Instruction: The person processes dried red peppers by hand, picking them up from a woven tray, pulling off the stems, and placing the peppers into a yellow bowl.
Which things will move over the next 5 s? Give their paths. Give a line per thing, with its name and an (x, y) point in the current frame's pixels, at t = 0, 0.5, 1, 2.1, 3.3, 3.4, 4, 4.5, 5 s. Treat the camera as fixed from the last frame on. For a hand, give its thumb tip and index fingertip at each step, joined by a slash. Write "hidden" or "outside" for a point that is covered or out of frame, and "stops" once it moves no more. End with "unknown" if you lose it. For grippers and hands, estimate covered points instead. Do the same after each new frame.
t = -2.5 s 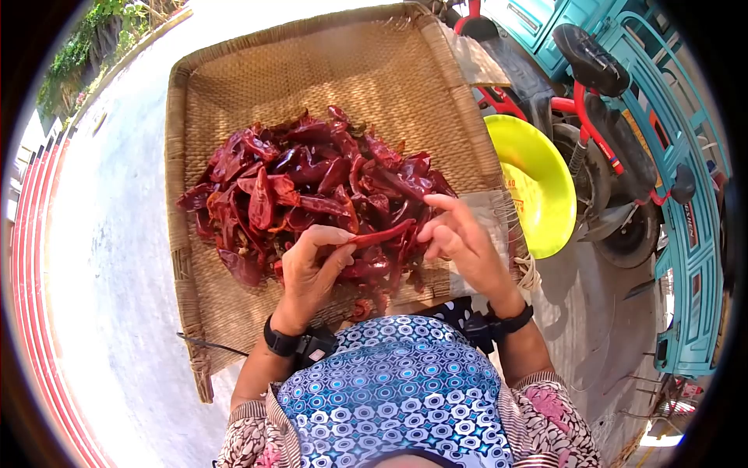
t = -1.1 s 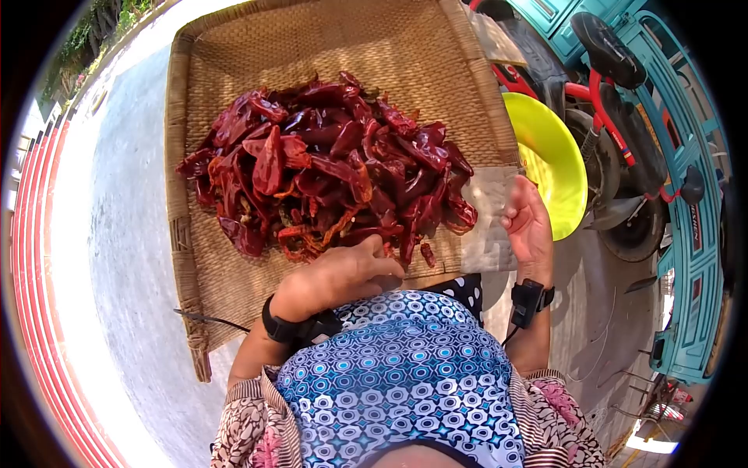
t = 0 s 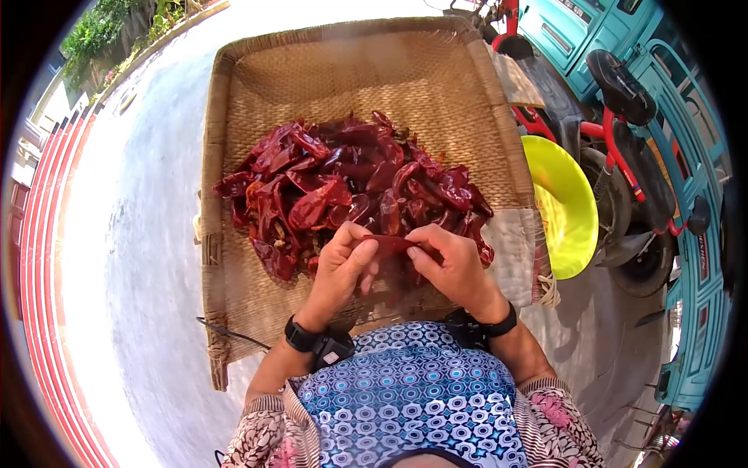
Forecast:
dried red pepper: (316, 205) (316, 205) (325, 210) (435, 234) hidden hidden hidden hidden hidden
dried red pepper: hidden hidden hidden hidden (395, 240) (402, 255) (554, 205) hidden hidden
dried red pepper: hidden hidden hidden hidden hidden hidden hidden (274, 239) (384, 289)
left hand: (372, 240)/(370, 238) (365, 261)/(370, 241) (315, 220)/(304, 212) (375, 243)/(366, 222) (372, 240)/(378, 228) (381, 252)/(388, 246) (293, 259)/(276, 238) (266, 254)/(266, 236) (363, 291)/(369, 287)
right hand: (411, 253)/(410, 241) (418, 252)/(413, 249) (543, 209)/(529, 200) (463, 230)/(457, 232) (425, 240)/(417, 237) (421, 247)/(414, 247) (556, 214)/(535, 201) (483, 223)/(468, 213) (396, 295)/(387, 289)

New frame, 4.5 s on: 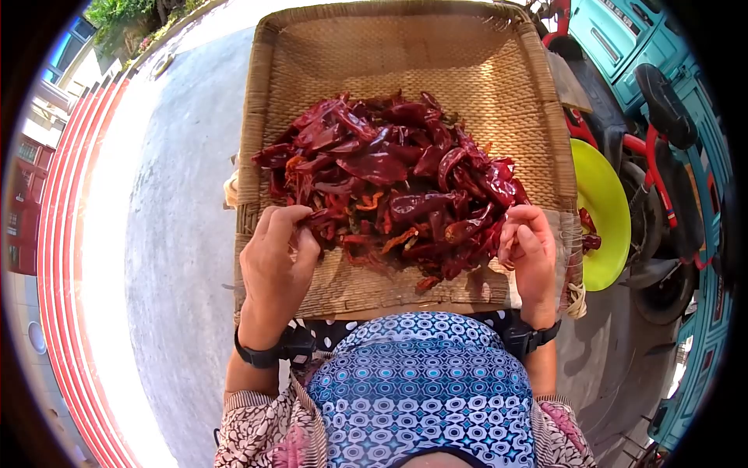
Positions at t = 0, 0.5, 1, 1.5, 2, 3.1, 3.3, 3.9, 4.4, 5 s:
dried red pepper: (313, 216) (418, 278) (599, 228) hidden hidden hidden hidden hidden hidden hidden
dried red pepper: (306, 241) (306, 241) (310, 248) (360, 255) (430, 256) hidden hidden hidden hidden hidden
dried red pepper: (418, 206) (418, 206) (418, 206) (418, 206) (418, 206) (446, 241) (448, 257) hidden hidden hidden
dried red pepper: hidden hidden hidden hidden hidden hidden hidden (428, 157) (456, 228) (610, 235)
dried red pepper: (374, 167) (374, 167) (374, 167) (374, 167) (374, 167) (374, 167) (374, 167) (374, 167) (374, 167) (395, 169)
left hand: (304, 230)/(306, 212) (397, 278)/(404, 274) (311, 262)/(316, 240) (373, 274)/(364, 240) (414, 254)/(419, 253) (428, 255)/(434, 227) (443, 271)/(444, 244) (421, 172)/(420, 163) (431, 212)/(437, 219) (388, 181)/(392, 148)
right hand: (523, 226)/(509, 212) (429, 285)/(420, 277) (600, 229)/(584, 210) (434, 282)/(431, 237) (446, 268)/(437, 260) (475, 245)/(466, 237) (479, 245)/(470, 237) (586, 232)/(576, 219) (472, 243)/(457, 235) (595, 230)/(582, 215)

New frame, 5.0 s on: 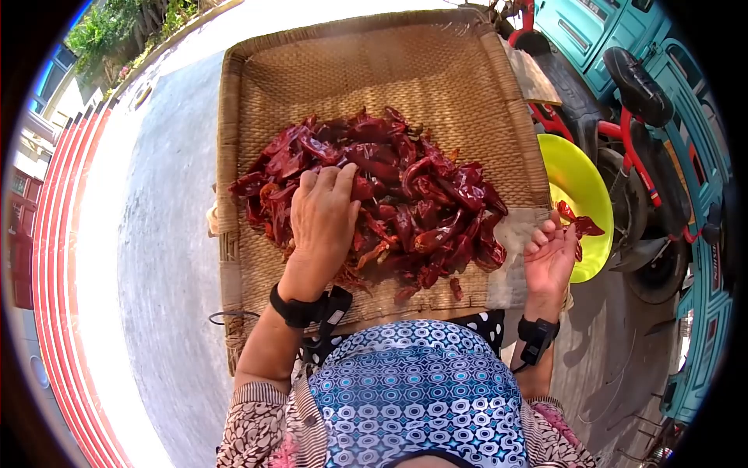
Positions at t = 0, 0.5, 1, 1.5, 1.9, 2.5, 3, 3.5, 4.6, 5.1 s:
dried red pepper: (360, 187) (408, 248) (549, 212) hidden hidden hidden hidden hidden hidden hidden
dried red pepper: hidden hidden hidden (439, 250) (529, 208) hidden hidden hidden hidden hidden
dried red pepper: hidden hidden hidden hidden hidden (440, 238) (522, 206) hidden hidden hidden
dried red pepper: hidden hidden hidden hidden hidden hidden (408, 231) (428, 244) hidden hidden
dried red pepper: hidden hidden hidden hidden hidden hidden hidden hidden (435, 243) (552, 214)
left hand: (354, 200)/(354, 168) (421, 259)/(408, 248) (419, 255)/(425, 234) (428, 254)/(427, 248) (423, 230)/(434, 204) (427, 235)/(426, 226) (394, 232)/(403, 211) (406, 246)/(407, 238) (429, 252)/(422, 241) (409, 265)/(415, 240)
right hand: (571, 223)/(555, 210) (420, 273)/(417, 252) (548, 224)/(535, 217) (456, 253)/(450, 243) (539, 225)/(531, 220) (449, 253)/(451, 230) (529, 226)/(513, 227) (457, 251)/(456, 233) (444, 263)/(443, 241) (559, 222)/(545, 213)

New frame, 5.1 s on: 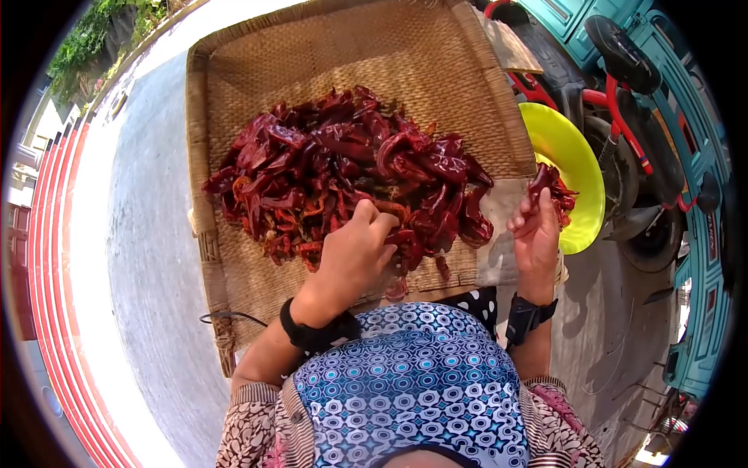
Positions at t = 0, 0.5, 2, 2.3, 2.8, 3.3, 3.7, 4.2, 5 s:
dried red pepper: hidden hidden (413, 251) (486, 206) hidden hidden hidden hidden hidden
dried red pepper: hidden hidden hidden hidden (380, 219) (415, 240) hidden hidden hidden
dried red pepper: hidden hidden hidden hidden hidden hidden hidden (434, 240) (473, 226)
left hand: (389, 247)/(394, 221) (407, 252)/(404, 231) (411, 259)/(405, 238) (362, 218)/(370, 198) (387, 224)/(378, 216) (402, 242)/(409, 220) (398, 298)/(405, 283) (412, 263)/(417, 241) (420, 253)/(422, 241)
right hand: (547, 193)/(531, 184) (426, 238)/(423, 227) (422, 249)/(422, 239) (513, 203)/(507, 201) (475, 219)/(468, 205) (424, 255)/(422, 246) (553, 212)/(543, 204) (454, 240)/(449, 222) (487, 229)/(484, 221)

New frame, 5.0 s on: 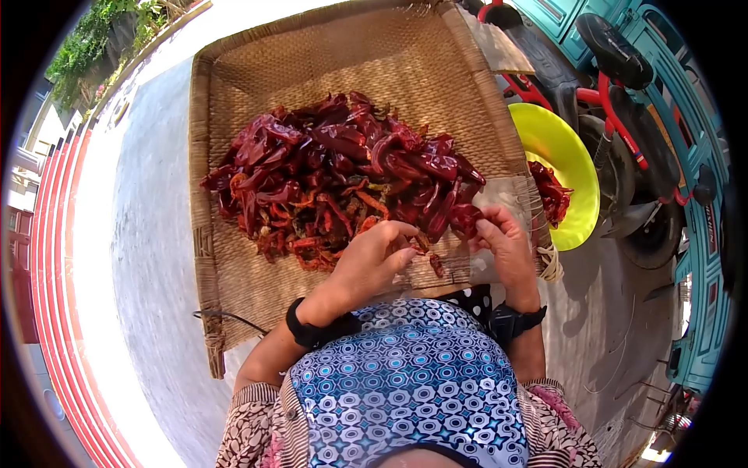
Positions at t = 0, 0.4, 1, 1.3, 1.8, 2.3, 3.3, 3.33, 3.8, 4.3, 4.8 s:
dried red pepper: hidden hidden hidden hidden hidden hidden (402, 224) (410, 230) (526, 192) hidden hidden
left hand: (412, 245)/(414, 234) (279, 174)/(270, 158) (375, 227)/(374, 191) (401, 254)/(407, 210) (277, 143)/(287, 125) (395, 231)/(400, 210) (395, 230)/(404, 203) (397, 232)/(405, 209) (401, 226)/(406, 206) (410, 223)/(409, 223) (419, 232)/(430, 217)
right hand: (479, 221)/(476, 214) (539, 200)/(527, 194) (418, 243)/(419, 223) (413, 247)/(404, 241) (554, 203)/(535, 193) (403, 236)/(403, 221) (410, 247)/(406, 220) (409, 250)/(405, 227) (524, 203)/(506, 200) (429, 237)/(424, 239) (560, 200)/(538, 191)

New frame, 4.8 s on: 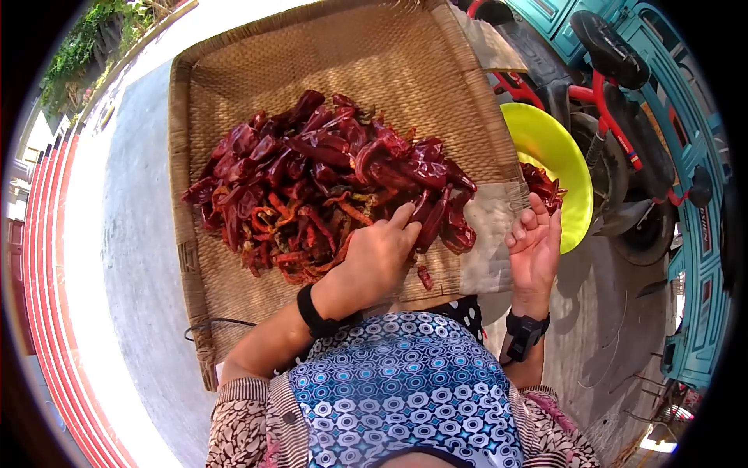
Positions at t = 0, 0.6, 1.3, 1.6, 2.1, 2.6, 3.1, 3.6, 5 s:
dried red pepper: (421, 211) (427, 243) hidden hidden hidden hidden hidden hidden hidden
dried red pepper: hidden hidden (425, 217) (416, 248) hidden hidden hidden hidden hidden
dried red pepper: (434, 220) (434, 220) (434, 220) (434, 220) (438, 204) (436, 241) hidden hidden hidden
dried red pepper: hidden hidden hidden hidden hidden hidden (433, 220) (471, 211) (573, 190)
left hand: (406, 244)/(418, 229) (396, 239)/(399, 237) (397, 214)/(399, 203) (408, 236)/(413, 236) (431, 246)/(439, 219) (427, 238)/(431, 232) (432, 228)/(422, 211) (420, 219)/(416, 210) (431, 230)/(446, 217)
right hand: (553, 209)/(531, 199) (451, 240)/(440, 242) (463, 227)/(458, 207) (435, 248)/(429, 242) (515, 215)/(503, 204) (444, 247)/(436, 227) (501, 218)/(495, 212) (472, 230)/(472, 229) (558, 208)/(546, 197)

